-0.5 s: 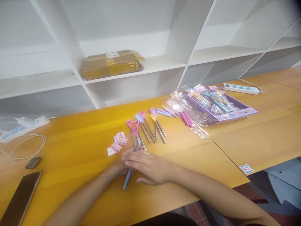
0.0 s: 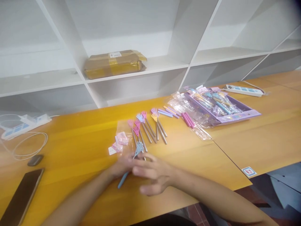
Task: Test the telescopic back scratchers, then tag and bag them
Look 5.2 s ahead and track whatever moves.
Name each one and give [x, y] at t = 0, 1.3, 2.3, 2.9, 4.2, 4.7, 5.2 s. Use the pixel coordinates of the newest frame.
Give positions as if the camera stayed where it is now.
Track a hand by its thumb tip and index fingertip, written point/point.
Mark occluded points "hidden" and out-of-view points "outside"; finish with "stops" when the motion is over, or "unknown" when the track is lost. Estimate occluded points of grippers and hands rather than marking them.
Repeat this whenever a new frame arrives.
blue telescopic back scratcher: [130, 165] [151, 153] [159, 165] [160, 164] [158, 163] [157, 165] [157, 154]
clear plastic bag: [125, 142] [118, 160] [124, 145] [118, 139] [117, 139] [120, 152] [118, 150]
left hand: [142, 164]/[141, 162] [138, 159]/[144, 147] [127, 145]/[127, 142] [122, 140]/[118, 140] [119, 138]/[115, 145] [136, 164]/[136, 143] [131, 152]/[128, 144]
right hand: [143, 193]/[136, 198] [153, 132]/[147, 130] [140, 153]/[140, 153] [145, 152]/[144, 148] [141, 147]/[143, 151] [141, 147]/[146, 152] [156, 133]/[148, 136]

